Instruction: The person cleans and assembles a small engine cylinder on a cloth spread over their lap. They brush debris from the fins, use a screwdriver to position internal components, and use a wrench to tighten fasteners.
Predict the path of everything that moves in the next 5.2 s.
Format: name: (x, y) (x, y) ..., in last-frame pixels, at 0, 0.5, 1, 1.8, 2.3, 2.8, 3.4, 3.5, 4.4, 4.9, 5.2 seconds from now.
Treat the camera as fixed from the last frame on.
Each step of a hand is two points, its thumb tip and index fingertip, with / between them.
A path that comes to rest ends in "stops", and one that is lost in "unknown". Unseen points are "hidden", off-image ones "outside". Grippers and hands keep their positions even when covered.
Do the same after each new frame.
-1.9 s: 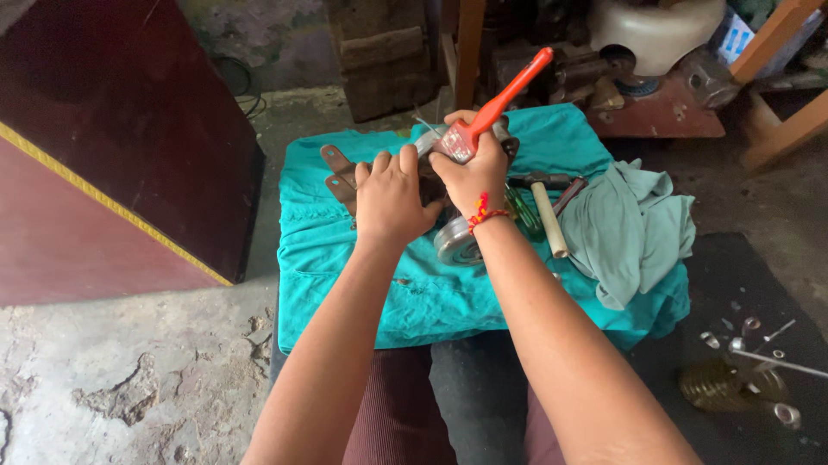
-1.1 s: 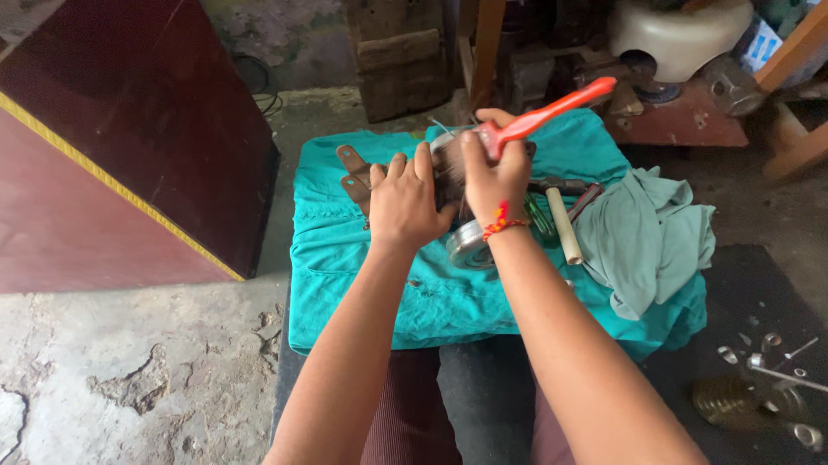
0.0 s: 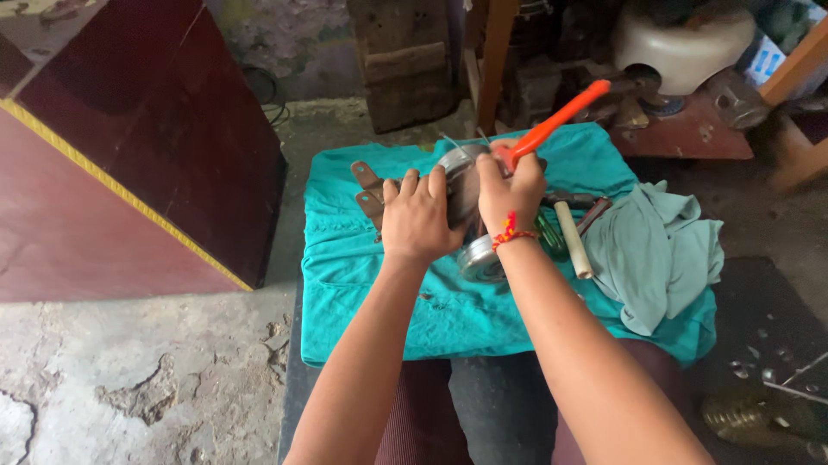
orange-handled paintbrush: (524, 146) (517, 149) (510, 142) (498, 146) (513, 154) (505, 146) (501, 148) (497, 146) (464, 114) (474, 110) (484, 117)
small finned engine with flywheels: (459, 209) (460, 207) (465, 205) (462, 201) (461, 208) (453, 209) (443, 211) (443, 212) (447, 210) stops
left hand: (462, 220)/(437, 171) (467, 219)/(439, 176) (467, 216)/(448, 183) (475, 211)/(453, 180) (469, 215)/(446, 188) (441, 234)/(435, 195) (368, 173)/(372, 169) (371, 166)/(372, 165) (375, 157)/(379, 163) (377, 167)/(384, 166) (377, 167)/(383, 166)
right hand: (482, 155)/(493, 145) (478, 157)/(491, 143) (471, 160)/(479, 149) (462, 167)/(470, 154) (464, 165)/(470, 160) (461, 169)/(467, 160) (457, 166)/(463, 157) (460, 169)/(468, 160) (436, 161)/(438, 143) (433, 137)/(438, 125) (441, 143)/(443, 135)

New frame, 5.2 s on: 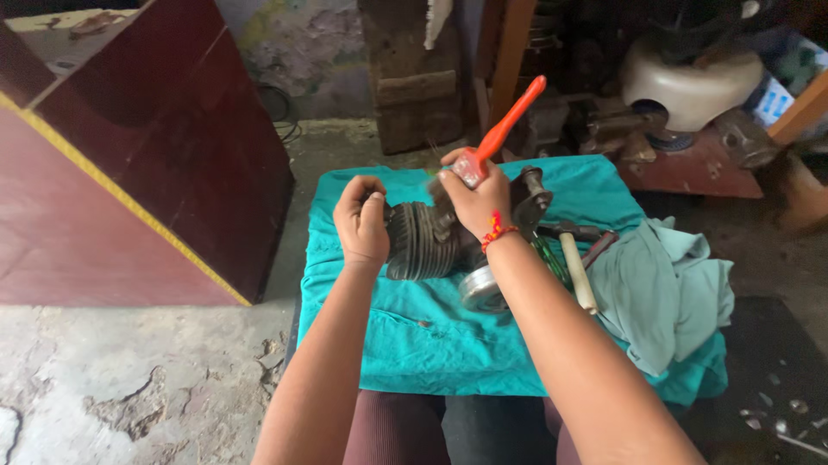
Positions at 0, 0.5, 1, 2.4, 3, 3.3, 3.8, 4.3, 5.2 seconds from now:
orange-handled paintbrush: (485, 150) (475, 163) (480, 149) (461, 161) (474, 166) (454, 163) (457, 162) (396, 151) (370, 163)
small finned engine with flywheels: (448, 238) (449, 233) (444, 236) (442, 237) (446, 239) (445, 239) (452, 235) (470, 232) (470, 232)
bunch of steel wrenches: (784, 421) (784, 421) (784, 421) (784, 421) (784, 421) (784, 421) (784, 421) (784, 421) (800, 434)
left hand: (377, 195)/(382, 193) (376, 192)/(382, 191) (374, 194)/(380, 191) (373, 195)/(380, 192) (375, 194)/(381, 192) (373, 194)/(380, 192) (396, 206)/(375, 196) (423, 149)/(412, 157) (405, 161)/(402, 176)
right hand: (441, 173)/(444, 165) (434, 176)/(433, 169) (441, 171)/(442, 166) (417, 179)/(430, 179) (412, 188)/(442, 170) (415, 185)/(428, 190) (411, 183)/(431, 178) (527, 293)/(525, 275) (755, 445)/(787, 436)

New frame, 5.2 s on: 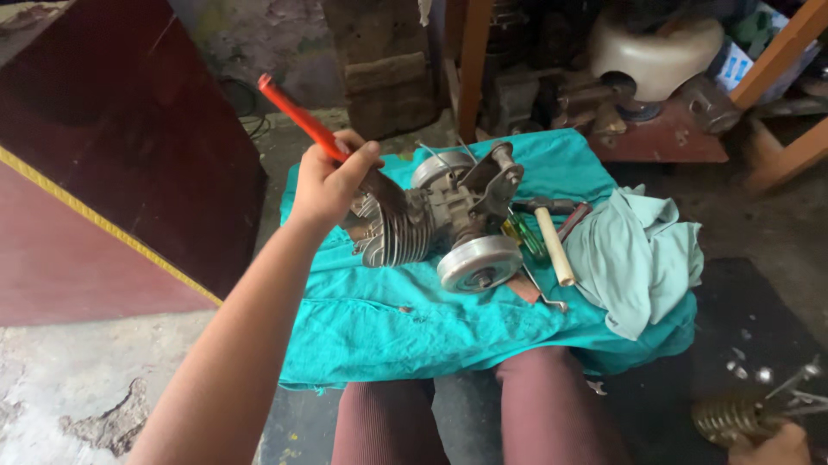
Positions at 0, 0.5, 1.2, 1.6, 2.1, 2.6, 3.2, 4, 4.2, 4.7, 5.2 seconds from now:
orange-handled paintbrush: (336, 151) (338, 149) (409, 140) (458, 174) (461, 199) stops
ribbed yellowish plastic jar: (731, 420) (752, 407) (562, 196) (555, 204) (549, 215) (550, 208) (549, 213) (552, 205) (556, 203) (553, 196) (555, 207)
bunch of steel wrenches: (774, 390) (754, 361) (549, 128) (557, 143) (541, 211) (542, 204) (540, 204) (549, 190) (552, 189) (551, 183) (555, 195)
left hand: (373, 147)/(371, 163) (375, 143)/(372, 163) (433, 129)/(420, 147) (482, 182)/(480, 118) (485, 201)/(486, 158) (477, 196)/(476, 177) (472, 199)/(471, 178) (483, 202)/(474, 180) (482, 204)/(479, 181) (481, 201)/(487, 165) (482, 208)/(487, 172)
right hand: (733, 405)/(762, 393) (752, 367)/(785, 354) (564, 199)/(566, 174) (566, 215)/(567, 198) (553, 256)/(537, 245) (605, 241)/(598, 240) (554, 226)/(546, 195) (562, 192)/(562, 166) (566, 193)/(572, 174) (567, 189)/(574, 178) (567, 190)/(577, 184)

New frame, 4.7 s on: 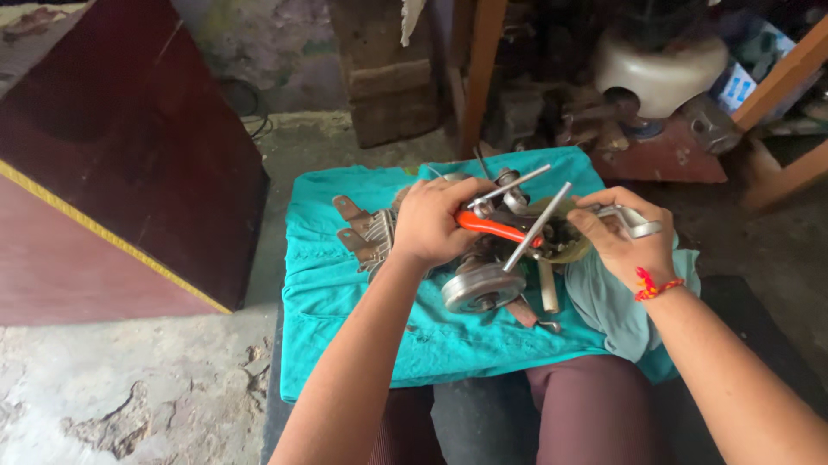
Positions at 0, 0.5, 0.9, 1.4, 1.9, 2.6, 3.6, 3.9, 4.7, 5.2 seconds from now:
orange-handled paintbrush: (464, 220) (466, 222) (546, 215) (495, 232) (509, 254) (516, 238) (528, 237) (530, 237) (531, 242) (537, 250)
bunch of steel wrenches: (556, 217) (561, 232) (606, 233) (617, 235) (623, 224) (619, 238) (611, 243) (621, 249) (629, 193) (615, 175)
left hand: (483, 225)/(491, 190) (484, 232)/(491, 196) (561, 228)/(562, 192) (496, 239)/(520, 205) (521, 275)/(563, 238) (563, 258)/(555, 230) (541, 237)/(546, 211) (537, 239)/(547, 202) (574, 260)/(566, 187) (562, 267)/(545, 185)
right hand: (570, 215)/(577, 204) (569, 216)/(580, 210) (571, 232)/(581, 204) (556, 236)/(570, 220) (565, 225)/(569, 211) (553, 243)/(562, 217) (545, 227)/(566, 194) (558, 236)/(566, 219) (576, 189)/(582, 179) (582, 165)/(581, 170)

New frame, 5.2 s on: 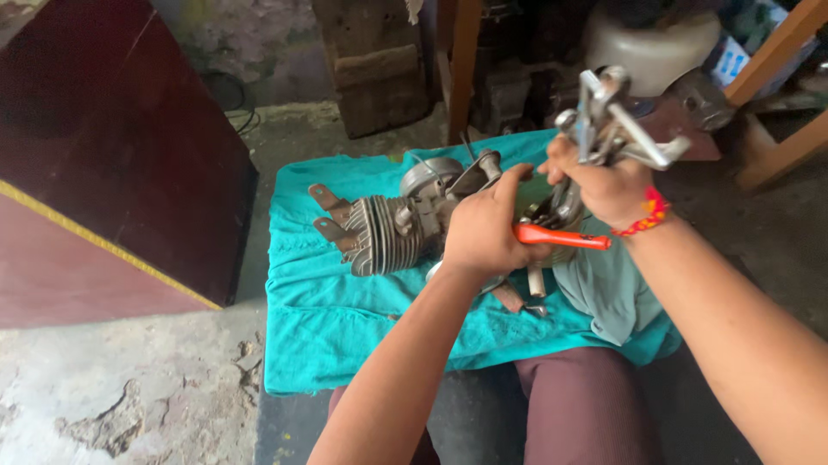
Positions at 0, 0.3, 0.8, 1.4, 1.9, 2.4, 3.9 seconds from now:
orange-handled paintbrush: (521, 234) (524, 229) (520, 235) (518, 235) (521, 238) (519, 237) (523, 254)
ribbed yellowish plastic jar: (541, 217) (533, 205) (533, 211) (539, 214) (542, 212) (540, 211) (553, 235)
bunch of steel wrenches: (590, 149) (573, 139) (602, 88) (679, 95) (607, 147) (589, 159) (665, 438)
small open-ended spanner: hidden hidden hidden (576, 227) (522, 311) (468, 396) (468, 396)
left hand: (547, 250)/(527, 166) (547, 243)/(520, 162) (549, 242)/(520, 159) (541, 251)/(535, 189) (551, 247)/(538, 195) (546, 249)/(536, 197) (550, 259)/(549, 192)
right hand: (564, 144)/(564, 149) (590, 86)/(596, 93) outside/(655, 10) (722, 33)/(715, 48) (605, 121)/(625, 124) (568, 158)/(581, 158) unknown

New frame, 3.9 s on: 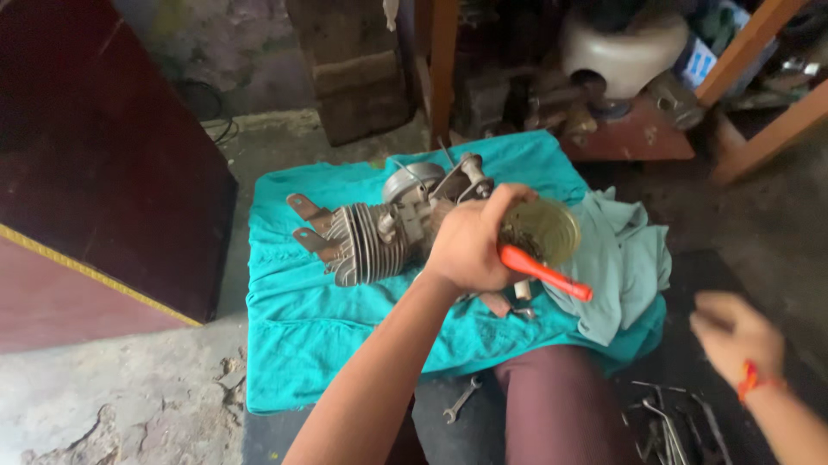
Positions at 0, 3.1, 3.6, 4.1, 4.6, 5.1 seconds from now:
orange-handled paintbrush: (508, 256) (488, 228) (469, 160) (439, 155) (431, 156) (410, 192)
ribbed yellowish plastic jar: (538, 235) hidden hidden hidden hidden (766, 445)
left hand: (535, 260)/(532, 193) (508, 225)/(488, 178) (438, 193)/(417, 144) (411, 264)/(377, 208) (412, 260)/(379, 210) (412, 230)/(386, 153)

